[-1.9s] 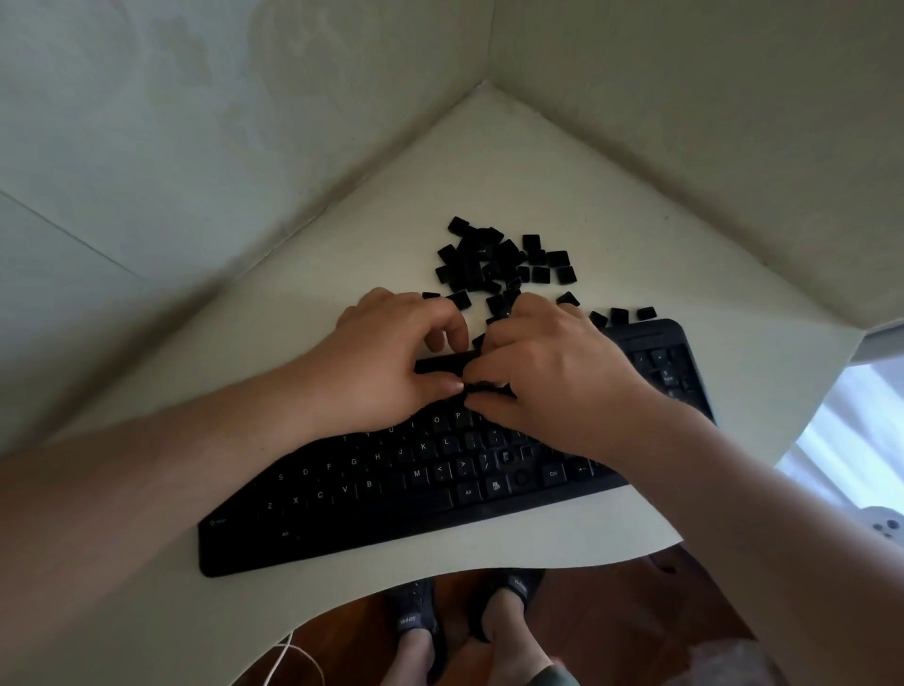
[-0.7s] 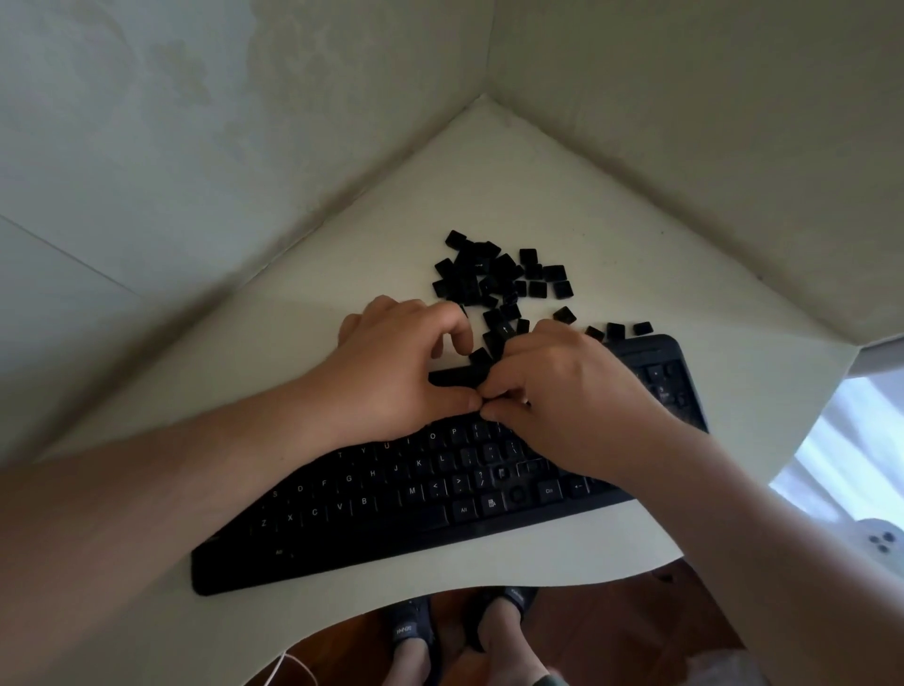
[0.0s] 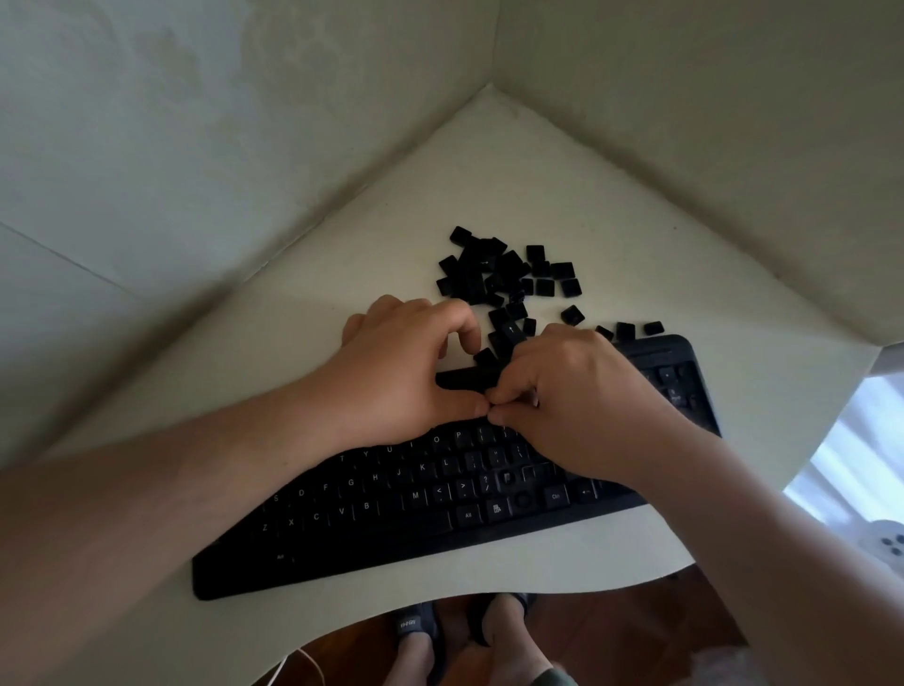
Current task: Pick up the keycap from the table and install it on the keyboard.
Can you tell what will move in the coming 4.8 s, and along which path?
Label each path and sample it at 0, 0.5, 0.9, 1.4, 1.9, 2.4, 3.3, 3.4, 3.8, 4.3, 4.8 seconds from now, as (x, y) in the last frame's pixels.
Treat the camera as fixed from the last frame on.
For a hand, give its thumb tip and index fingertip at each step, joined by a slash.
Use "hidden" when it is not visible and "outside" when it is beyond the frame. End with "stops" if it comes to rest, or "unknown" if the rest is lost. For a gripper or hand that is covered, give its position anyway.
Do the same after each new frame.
black keycap: (430, 310) (430, 310) (430, 310) (430, 310) (430, 310) (430, 310) (430, 310) (430, 310) (430, 310) (454, 320) (435, 350)
left hand: (497, 404)/(479, 345) (499, 405)/(484, 345) (491, 391)/(495, 340) (466, 397)/(475, 350) (463, 406)/(472, 356) (467, 404)/(471, 354) (499, 401)/(495, 344) (497, 401)/(496, 343) (434, 333)/(442, 297) (444, 323)/(456, 325) (423, 338)/(440, 362)
right hand: (491, 415)/(492, 414) (498, 415)/(493, 418) (508, 410)/(487, 399) (501, 416)/(503, 409) (507, 406)/(525, 406) (505, 410)/(501, 404) (493, 397)/(506, 403) (495, 402)/(503, 408) (497, 333)/(485, 325) (452, 334)/(440, 296) (435, 363)/(447, 337)

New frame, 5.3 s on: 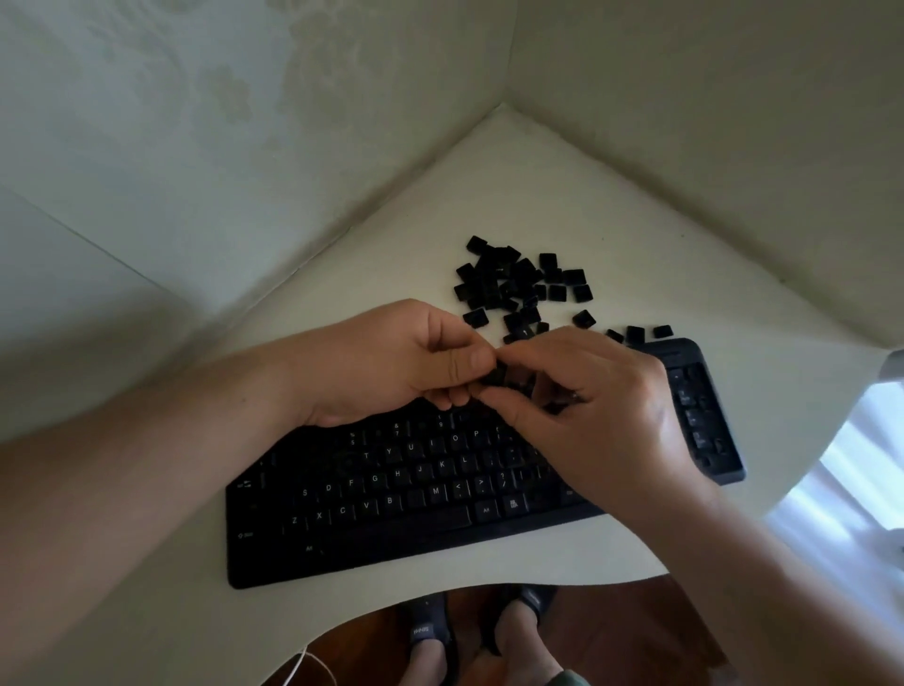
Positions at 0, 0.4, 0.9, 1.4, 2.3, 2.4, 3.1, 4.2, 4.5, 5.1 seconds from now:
black keycap: (493, 375) (636, 407) (716, 410) (681, 422) (672, 423) (671, 426) (679, 427) (677, 424) (681, 423) hidden
black keycap: (614, 337) (614, 337) (614, 337) (614, 337) (614, 337) (614, 337) (614, 337) (614, 337) (614, 337) (578, 344)
left hand: (487, 361)/(492, 388) (631, 394)/(617, 418) (650, 389)/(655, 369) (629, 431)/(665, 412) (623, 442)/(656, 413) (621, 438)/(652, 410) (633, 447)/(662, 418) (644, 442)/(663, 416) (602, 368)/(611, 352) (574, 347)/(583, 338)
right hand: (489, 385)/(502, 357) (620, 405)/(622, 390) (725, 415)/(709, 408) (670, 408)/(658, 407) (681, 424)/(666, 417) (678, 435)/(670, 420) (680, 438)/(676, 431) (672, 425)/(658, 425) (635, 329)/(628, 332) (582, 327)/(605, 325)

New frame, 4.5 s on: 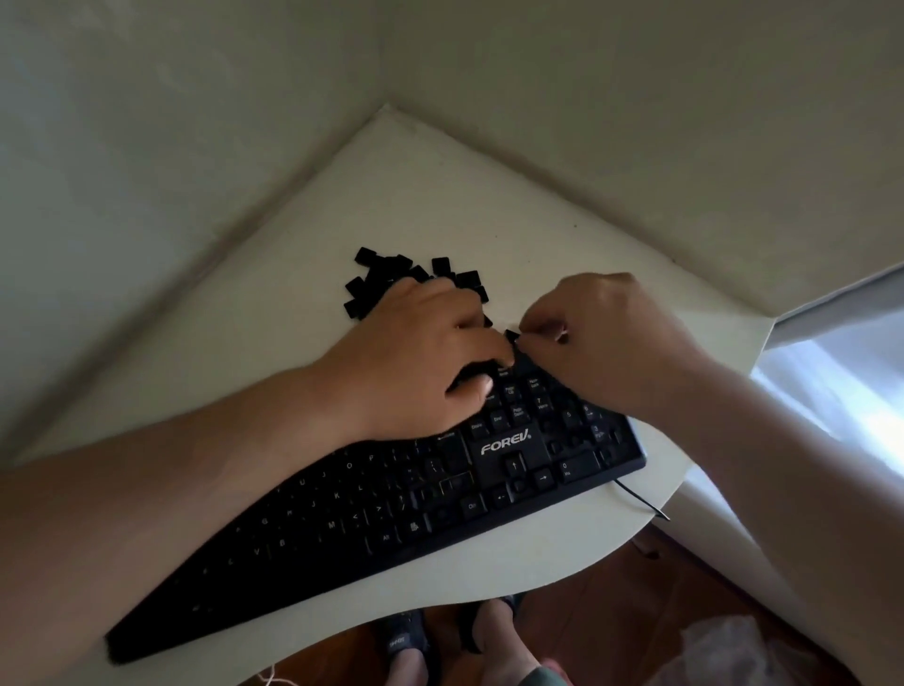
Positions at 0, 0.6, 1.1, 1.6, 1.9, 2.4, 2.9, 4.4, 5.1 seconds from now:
black keycap: (511, 337) (477, 349) (468, 305) (453, 342) (459, 354) (374, 375) (241, 418) (187, 494) (188, 501)
left hand: (491, 376)/(504, 356) (458, 358)/(474, 345) (452, 308)/(468, 306) (435, 354)/(443, 344) (438, 348)/(461, 346) (366, 364)/(384, 369) (217, 408)/(232, 398) (168, 491)/(177, 430) (187, 495)/(186, 424)
right hand: (522, 331)/(518, 333) (480, 331)/(504, 326) (463, 320)/(460, 287) (465, 357)/(466, 279) (454, 375)/(447, 309) (381, 381)/(373, 356) (245, 425)/(240, 415) (181, 504)/(178, 485) (173, 501)/(181, 481)

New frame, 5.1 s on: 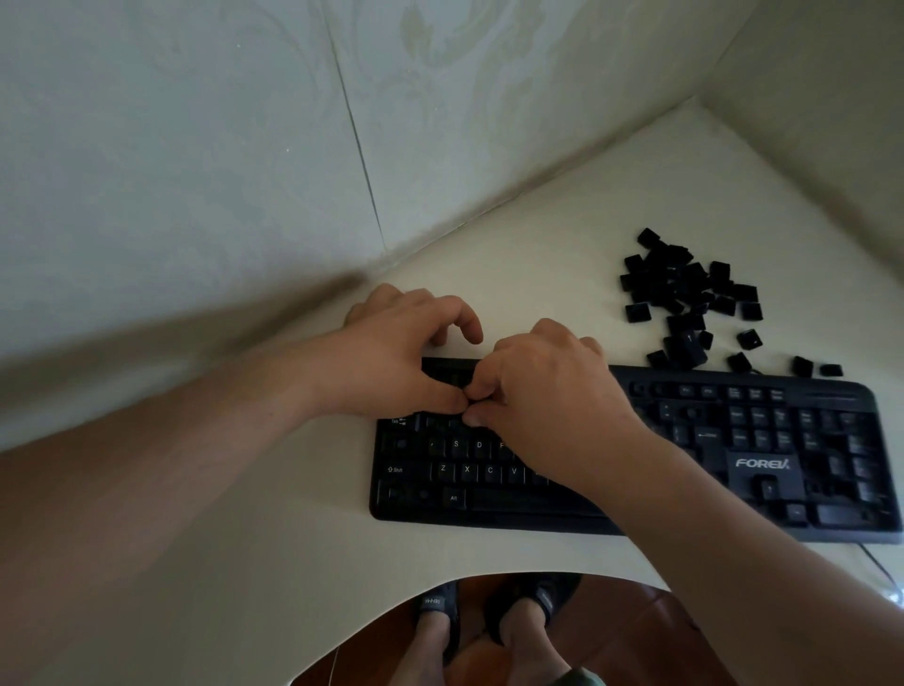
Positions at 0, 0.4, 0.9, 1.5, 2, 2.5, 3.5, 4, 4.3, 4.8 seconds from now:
black keycap: (468, 403) (540, 355) (524, 384) (473, 402) (475, 396) (462, 395) (490, 397) (490, 397) (490, 397) hidden
black Ctrl keycap: (637, 313) (637, 313) (637, 313) (637, 313) (637, 313) (637, 313) (641, 313) (606, 290) (593, 303) (592, 300)
left hand: (467, 397)/(480, 335) (481, 393)/(489, 335) (460, 373)/(489, 341) (447, 389)/(485, 337) (451, 386)/(483, 330) (456, 391)/(484, 327) (514, 351)/(517, 322) (564, 322)/(568, 300) (555, 318)/(563, 300) (588, 321)/(599, 275)
right hand: (456, 397)/(455, 383) (529, 363)/(524, 341) (528, 388)/(518, 380) (453, 394)/(462, 382) (473, 402)/(486, 400) (466, 402)/(477, 403) (645, 317)/(646, 298) (616, 330)/(631, 292) (597, 317)/(601, 306) (605, 315)/(572, 300)

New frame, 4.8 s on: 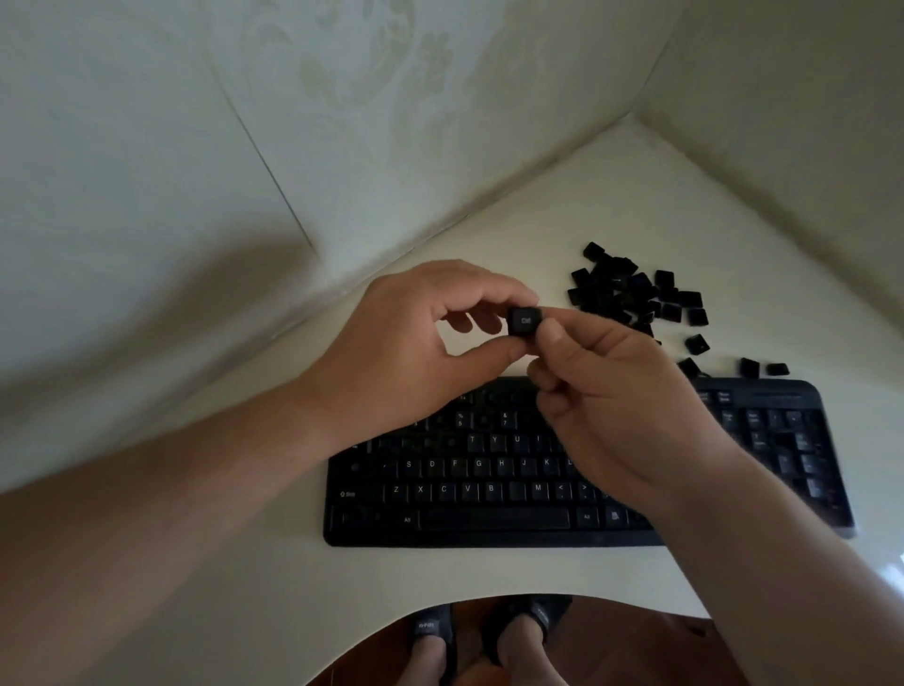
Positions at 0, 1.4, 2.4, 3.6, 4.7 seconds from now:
black Ctrl keycap: (524, 321) (345, 519) (351, 516) stops
long black keycap: hidden hidden hidden (561, 298) (583, 302)
left hand: (522, 341)/(530, 297) (322, 517)/(313, 437) (359, 499)/(337, 412) (533, 315)/(568, 286) (565, 306)/(559, 316)
right hand: (540, 334)/(507, 322) (350, 511)/(364, 521) (372, 502)/(379, 518) (564, 318)/(578, 321) (586, 312)/(583, 273)

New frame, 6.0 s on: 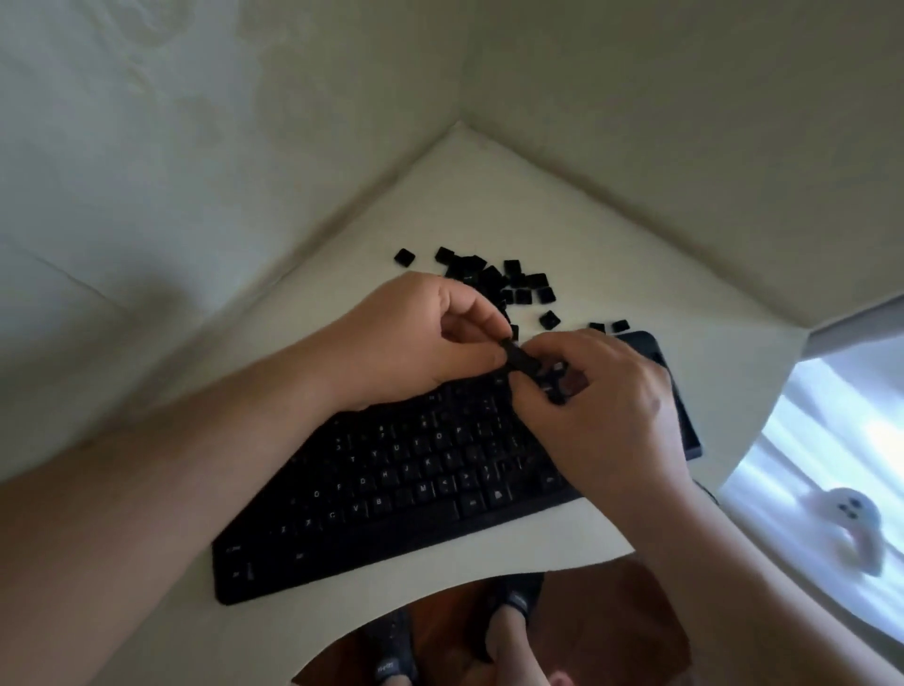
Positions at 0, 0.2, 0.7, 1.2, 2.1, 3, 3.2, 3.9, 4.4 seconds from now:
long black keycap: (523, 358) (652, 359) (686, 388) (678, 390) (659, 385) stops
black keycap: (549, 320) (549, 320) (549, 320) (549, 320) (549, 320) (588, 285) (579, 300) (447, 377) (370, 429)
left hand: (506, 357)/(513, 341) (575, 342)/(592, 321) (647, 346)/(663, 337) (683, 370)/(674, 365) (571, 303)/(584, 290) (587, 265)/(578, 304) (578, 278)/(566, 319) (452, 329)/(457, 332) (329, 404)/(339, 392)
right hand: (517, 374)/(520, 348) (639, 361)/(645, 348) (675, 399)/(683, 398) (657, 397)/(672, 394) (658, 326)/(649, 317) (593, 297)/(603, 269) (582, 309)/(600, 283) (447, 389)/(448, 364) (357, 446)/(361, 416)

